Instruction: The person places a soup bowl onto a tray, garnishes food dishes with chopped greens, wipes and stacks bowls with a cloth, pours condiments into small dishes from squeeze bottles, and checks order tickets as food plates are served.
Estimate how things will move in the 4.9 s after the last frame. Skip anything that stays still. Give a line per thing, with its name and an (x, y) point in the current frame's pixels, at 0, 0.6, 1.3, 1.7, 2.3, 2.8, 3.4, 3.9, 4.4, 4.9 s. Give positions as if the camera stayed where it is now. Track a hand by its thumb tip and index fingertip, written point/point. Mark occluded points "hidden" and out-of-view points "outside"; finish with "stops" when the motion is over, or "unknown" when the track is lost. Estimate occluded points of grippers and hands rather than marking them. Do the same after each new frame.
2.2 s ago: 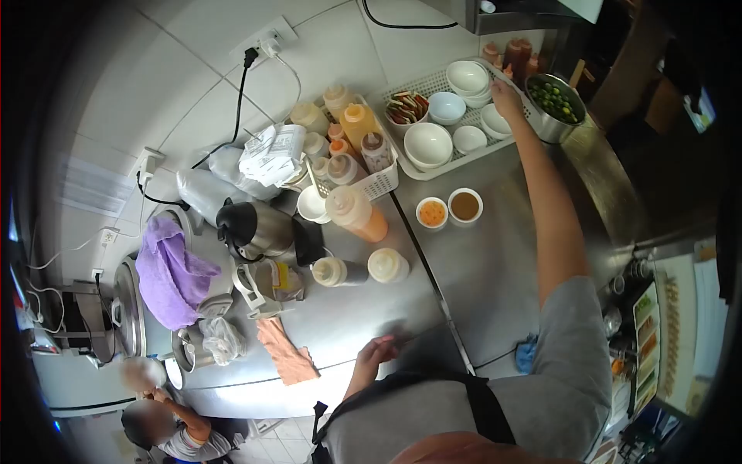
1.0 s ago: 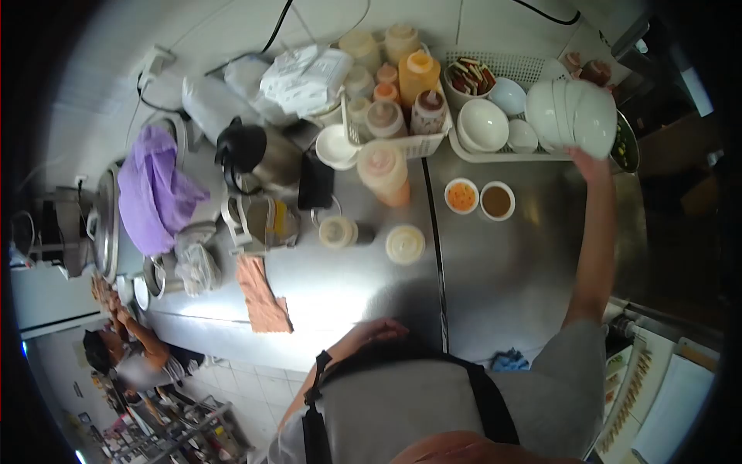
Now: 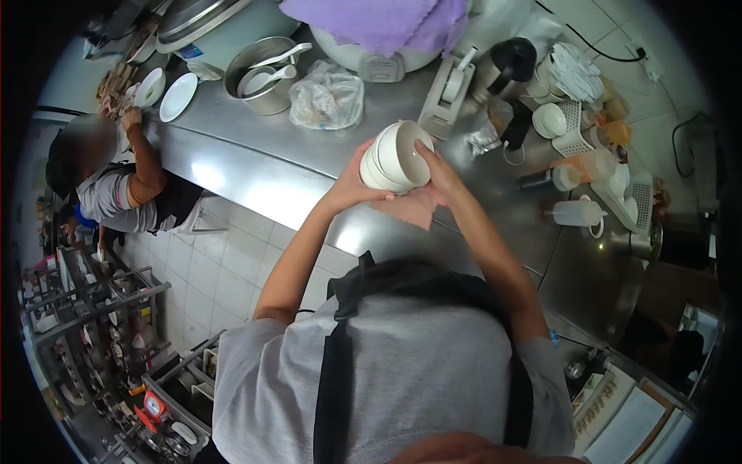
stack of white bowls: (397, 157) (382, 117) (387, 103) stops
stack of white bowls: (614, 186) (614, 186) (614, 186) (611, 178) (644, 190) (537, 229) (358, 164) (365, 147) (382, 150) (381, 143)
peach cloth: (412, 205) (412, 205) (412, 205) (412, 205) (412, 205) (412, 205) (412, 205) (424, 183) (432, 194) (432, 194)
left hand: (394, 197)/(381, 141) (395, 148)/(367, 114) (413, 212)/(413, 192) (435, 232)/(438, 212) (500, 230)/(511, 212) (535, 273)/(518, 191) (379, 186)/(342, 154) (373, 171)/(318, 135) (392, 167)/(368, 139) (379, 155)/(331, 117)
right hand: (419, 140)/(409, 140) (394, 108)/(413, 106) (637, 234)/(635, 223) (613, 180)/(615, 173) (650, 195)/(644, 186) (545, 221)/(538, 200) (375, 158)/(377, 141) (438, 216)/(437, 209) (636, 223)/(640, 217) (625, 209)/(628, 206)

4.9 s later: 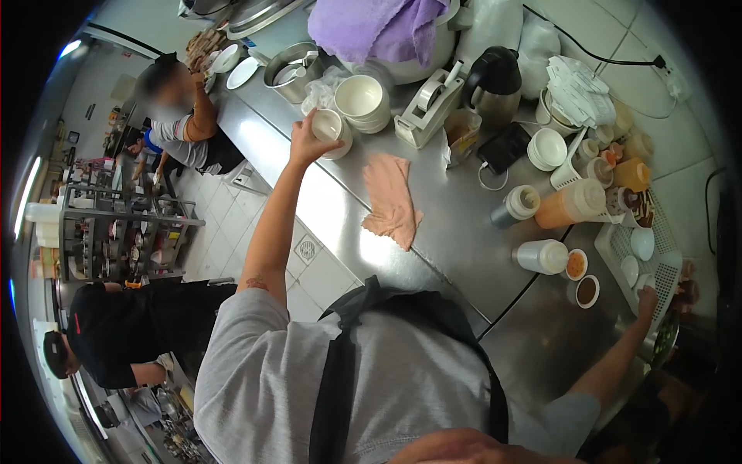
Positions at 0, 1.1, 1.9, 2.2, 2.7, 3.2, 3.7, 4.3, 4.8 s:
stack of white bowls: (363, 102) (363, 102) (377, 102) (377, 101) (386, 98) stops
stack of white bowls: (330, 132) (296, 131) (309, 124) (320, 126) (335, 120) (345, 126) stops
white bowl: (646, 284) (313, 123) (321, 120) (325, 120) (333, 111) stops
left hand: (341, 146)/(313, 109) (280, 115)/(296, 111) (307, 136)/(298, 102) (312, 148)/(301, 106) (322, 141)/(304, 98) (328, 285)/(337, 294) (343, 301)/(347, 301) (350, 331)/(352, 327) (376, 364)/(378, 359)
right hand: (641, 291)/(646, 289) (305, 150)/(299, 141) (391, 102)/(398, 110) (389, 98)/(396, 112) (374, 219)/(383, 216) (347, 297)/(352, 301) (339, 337)/(342, 338) (348, 365)/(351, 363) (364, 388)/(368, 385)

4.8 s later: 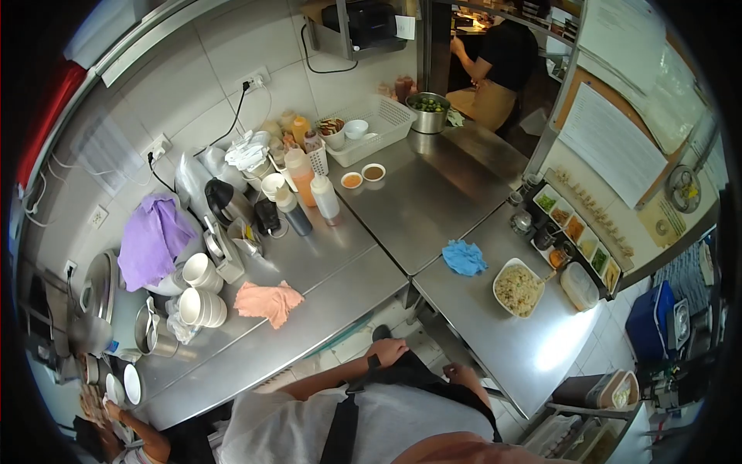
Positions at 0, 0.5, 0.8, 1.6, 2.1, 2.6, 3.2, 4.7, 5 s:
small white sauce dish: (274, 184) (274, 184) (274, 184) (273, 183) (259, 161) (369, 201) (365, 196) stops
brown sauce squeeze bottle: hidden (291, 149) (291, 149) (290, 148) (292, 142) (370, 120) (390, 179) (382, 178) (336, 132)
left hand: (405, 349)/(402, 348) (359, 265)/(355, 275) (337, 256)/(338, 261) (273, 188)/(272, 186) (254, 166)/(253, 165) (370, 208)/(367, 205) (365, 212)/(364, 204) (354, 245)/(357, 238) (348, 259)/(352, 246)
right hand: (442, 371)/(443, 370) (386, 254)/(382, 255) (363, 174)/(357, 173) (298, 152)/(298, 142) (290, 153)/(300, 141) (368, 117)/(370, 118) (398, 190)/(388, 174) (393, 191)/(389, 174) (336, 149)/(341, 130)

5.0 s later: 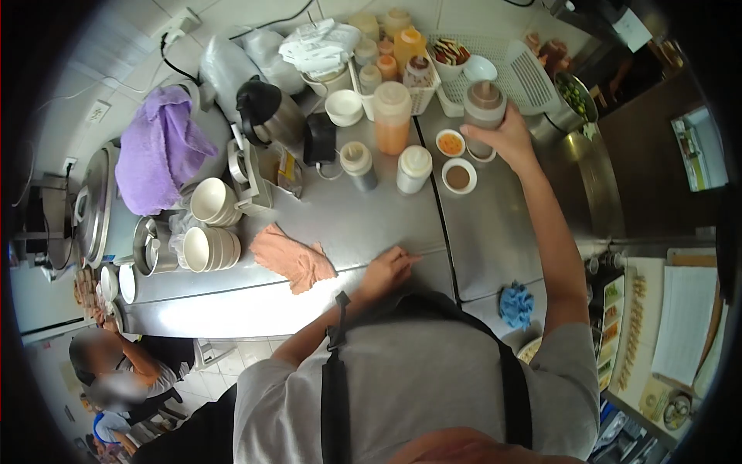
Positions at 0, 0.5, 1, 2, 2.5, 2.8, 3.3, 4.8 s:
brown sauce squeeze bottle: (483, 114) (391, 63) (383, 73) hidden hidden hidden hidden hidden
blue cloth: (516, 304) (516, 304) (516, 304) (468, 414) (530, 437) (504, 399) (380, 303) (374, 266)
left hand: (407, 265)/(420, 257) (390, 261)/(400, 247) (383, 270)/(391, 259) (485, 359)/(490, 356) (480, 414)/(479, 409) (423, 387)/(424, 382) (162, 291)/(158, 284) (204, 361)/(197, 371)
right hand: (466, 130)/(484, 97) (383, 80)/(394, 45) (515, 241)/(527, 225) (477, 419)/(480, 406) (539, 440)/(538, 438) (503, 408)/(508, 402) (360, 321)/(368, 315) (280, 395)/(271, 379)

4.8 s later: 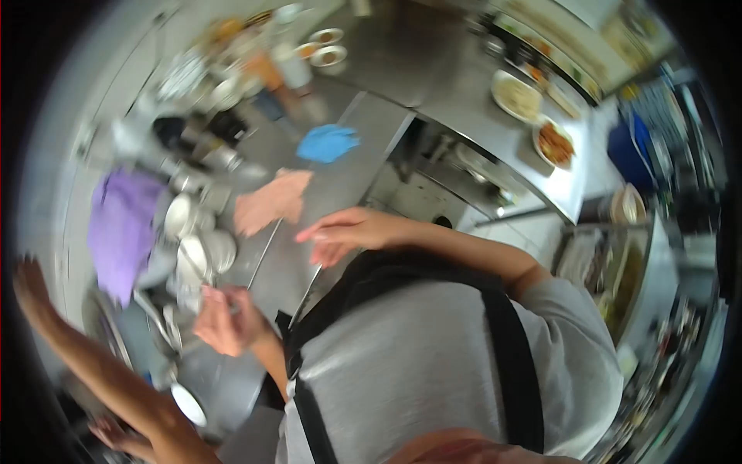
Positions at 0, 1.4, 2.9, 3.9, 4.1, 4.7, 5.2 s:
black tongs: hidden (573, 134) (602, 144) (589, 150) (593, 151) (576, 150) (290, 190)
left hand: (226, 285)/(218, 288) (536, 162)/(543, 154) (546, 165)/(554, 160) (546, 167)/(554, 161) (547, 168)/(555, 162) (547, 167)/(551, 156) (307, 182)/(323, 175)
right hand: (319, 232)/(304, 241) (585, 140)/(584, 142) (615, 160)/(609, 151) (598, 165)/(594, 160) (601, 166)/(599, 159) (577, 169)/(584, 153) (398, 182)/(374, 152)

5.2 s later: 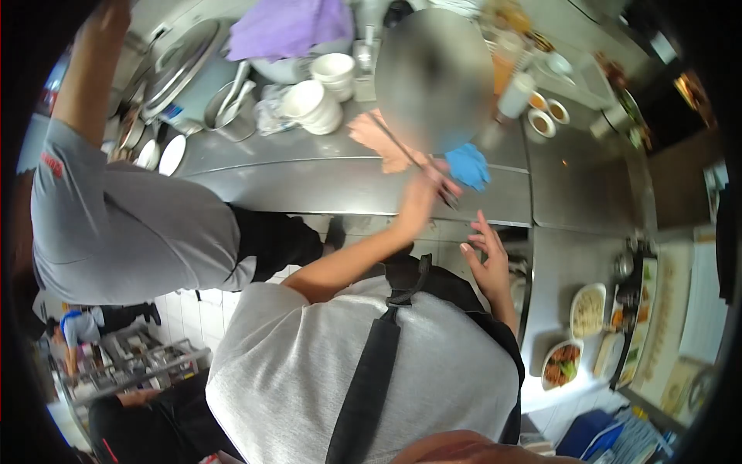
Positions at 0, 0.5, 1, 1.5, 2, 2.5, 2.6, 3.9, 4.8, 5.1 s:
blue cloth: (467, 166) (465, 162) (539, 277) (535, 414) (565, 370) (544, 382) (533, 389) (513, 390) (535, 393) (535, 410)
square white bowl of fried chicken: (562, 364) (562, 364) (562, 364) (562, 364) (562, 365) (555, 372) (550, 378) (556, 382) (555, 373) (555, 374)
black tongs: (413, 158) (228, 96) hidden hidden hidden hidden hidden hidden hidden hidden
left hand: (428, 170)/(441, 179) (216, 95)/(230, 98) (222, 60)/(214, 73) (608, 205)/(609, 192) (558, 349)/(556, 346) (560, 350)/(560, 347) (555, 355)/(555, 351) (553, 369)/(552, 364) (533, 379)/(529, 381) (534, 379)/(529, 381)
right hand: (467, 247)/(482, 213) (463, 171)/(466, 148) (535, 293)/(548, 283) (532, 419)/(537, 415) (579, 383)/(580, 375) (559, 390)/(562, 380) (547, 399)/(552, 391) (534, 404)/(533, 404) (552, 410)/(548, 407) (552, 425)/(548, 419)

